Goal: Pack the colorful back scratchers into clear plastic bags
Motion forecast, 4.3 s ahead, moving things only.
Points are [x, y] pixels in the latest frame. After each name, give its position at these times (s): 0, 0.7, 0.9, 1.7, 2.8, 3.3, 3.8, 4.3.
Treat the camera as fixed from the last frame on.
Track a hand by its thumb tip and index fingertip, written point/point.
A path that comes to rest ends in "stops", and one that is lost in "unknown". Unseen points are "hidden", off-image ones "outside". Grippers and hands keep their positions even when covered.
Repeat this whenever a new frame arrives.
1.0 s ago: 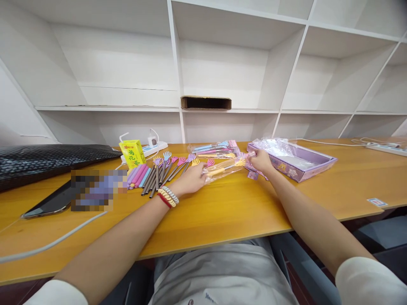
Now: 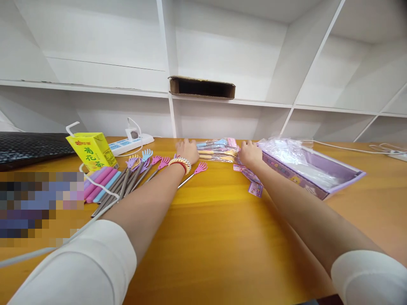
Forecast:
pink back scratcher with metal shaft: [191, 177] [191, 177] [191, 177] [191, 177] [191, 177] [179, 183] stops
left hand: [197, 151]/[195, 146] [194, 170]/[198, 162] [193, 189]/[194, 181] [208, 216]/[197, 215] [184, 186]/[182, 186] [182, 186]/[181, 182] [183, 188]/[181, 184] [180, 187]/[177, 186]
right hand: [240, 151]/[243, 147] [246, 170]/[250, 172] [248, 173]/[254, 174] [254, 175]/[257, 174] [250, 177]/[250, 173] [299, 167]/[307, 167] unknown

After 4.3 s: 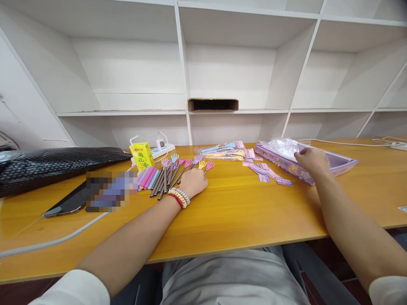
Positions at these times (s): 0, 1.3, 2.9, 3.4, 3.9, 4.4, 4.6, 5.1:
pink back scratcher with metal shaft: [207, 169] [230, 173] [238, 179] stops
left hand: [203, 177]/[200, 178] [218, 176]/[212, 179] unknown
right hand: [295, 155]/[300, 158] [241, 176]/[246, 175] [254, 157]/[257, 165] stops

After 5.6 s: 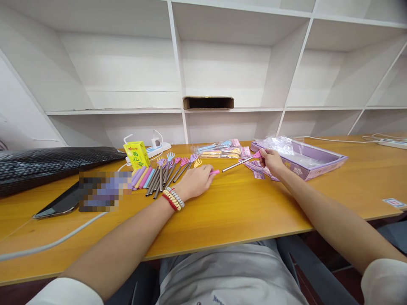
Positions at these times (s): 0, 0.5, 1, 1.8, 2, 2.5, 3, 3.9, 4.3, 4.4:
pink back scratcher with metal shaft: [240, 164] [238, 166] [232, 167] [231, 169] [232, 168] [232, 171] [235, 170] [229, 173] [225, 175] [224, 175]
left hand: [217, 174]/[212, 174] [219, 177]/[216, 178] [214, 175]/[209, 177] [213, 177]/[204, 180] [214, 177]/[205, 181] [215, 178]/[207, 181] [214, 181]/[220, 176] [217, 180]/[215, 180] [212, 179]/[205, 182] [212, 180]/[203, 183]
right hand: [258, 148]/[259, 157] [256, 148]/[257, 157] [253, 159]/[255, 163] [247, 166]/[248, 165] [247, 164]/[247, 164] [246, 168]/[248, 169] [249, 165]/[250, 165] [234, 172]/[243, 174] [235, 175]/[237, 178] [236, 176]/[237, 179]

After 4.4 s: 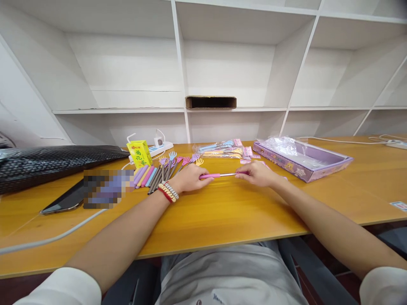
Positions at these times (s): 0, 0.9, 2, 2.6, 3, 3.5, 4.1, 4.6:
pink handle grip: [209, 176] [218, 179] [213, 181] stops
clear plastic bag: hidden hidden [284, 147] [281, 147] [267, 146] [227, 171] [227, 169] [229, 167]
left hand: [213, 179]/[204, 182] [220, 183]/[213, 185] [217, 181]/[207, 184] [217, 182]/[207, 184] [216, 182]/[208, 184] [217, 182]/[214, 184] [217, 183]/[210, 183] [218, 184]/[210, 183]
right hand: [237, 176]/[238, 179] [237, 177]/[236, 178] [283, 158]/[287, 155] [285, 158]/[284, 155] [275, 148]/[272, 147] [237, 182]/[234, 174] [242, 180]/[239, 165] [242, 177]/[240, 164]

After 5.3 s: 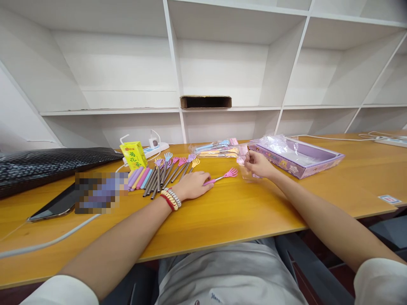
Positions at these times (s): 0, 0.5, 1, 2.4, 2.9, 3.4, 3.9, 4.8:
pink back scratcher with metal shaft: [220, 178] [222, 179] [223, 179] [224, 170] [230, 167] [238, 164] stops
pink handle grip: [209, 182] [210, 182] [211, 182] [214, 176] [218, 176] [227, 175] [229, 177] [233, 181]
clear plastic bag: [244, 165] [246, 158] [244, 163] [246, 158] [253, 153] [251, 151] [243, 158] [242, 159]
left hand: [214, 184]/[210, 183] [215, 182]/[210, 185] [215, 182]/[211, 184] [215, 173]/[215, 178] [219, 182]/[216, 181] [221, 188]/[225, 180] [225, 191]/[226, 180] [228, 193]/[229, 184]
right hand: [244, 163]/[249, 161] [246, 153]/[248, 158] [243, 155]/[243, 158] [240, 158]/[233, 161] [244, 153]/[242, 156] [244, 155]/[241, 158] [237, 166]/[233, 171] [236, 167]/[233, 173]

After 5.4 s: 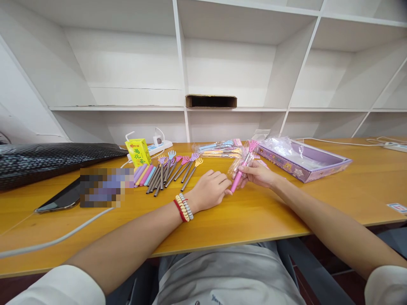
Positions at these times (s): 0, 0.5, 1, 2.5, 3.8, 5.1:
pink back scratcher with metal shaft: [244, 167] [241, 157] [226, 164] [211, 163] [210, 157] [211, 154]
pink handle grip: [237, 181] [234, 171] [231, 177] [220, 175] [217, 171] [215, 170]
clear plastic bag: [245, 161] [243, 156] [229, 169] [212, 167] [210, 160] [211, 156]
left hand: [231, 191]/[228, 189] [227, 186]/[225, 185] [228, 181]/[223, 183] [219, 169]/[216, 168] [226, 177]/[221, 172] [223, 174]/[220, 175]
right hand: [240, 169]/[237, 176] [231, 183]/[229, 187] [234, 188]/[235, 190] [229, 188]/[220, 176] [228, 190]/[223, 181] [260, 163]/[258, 161]

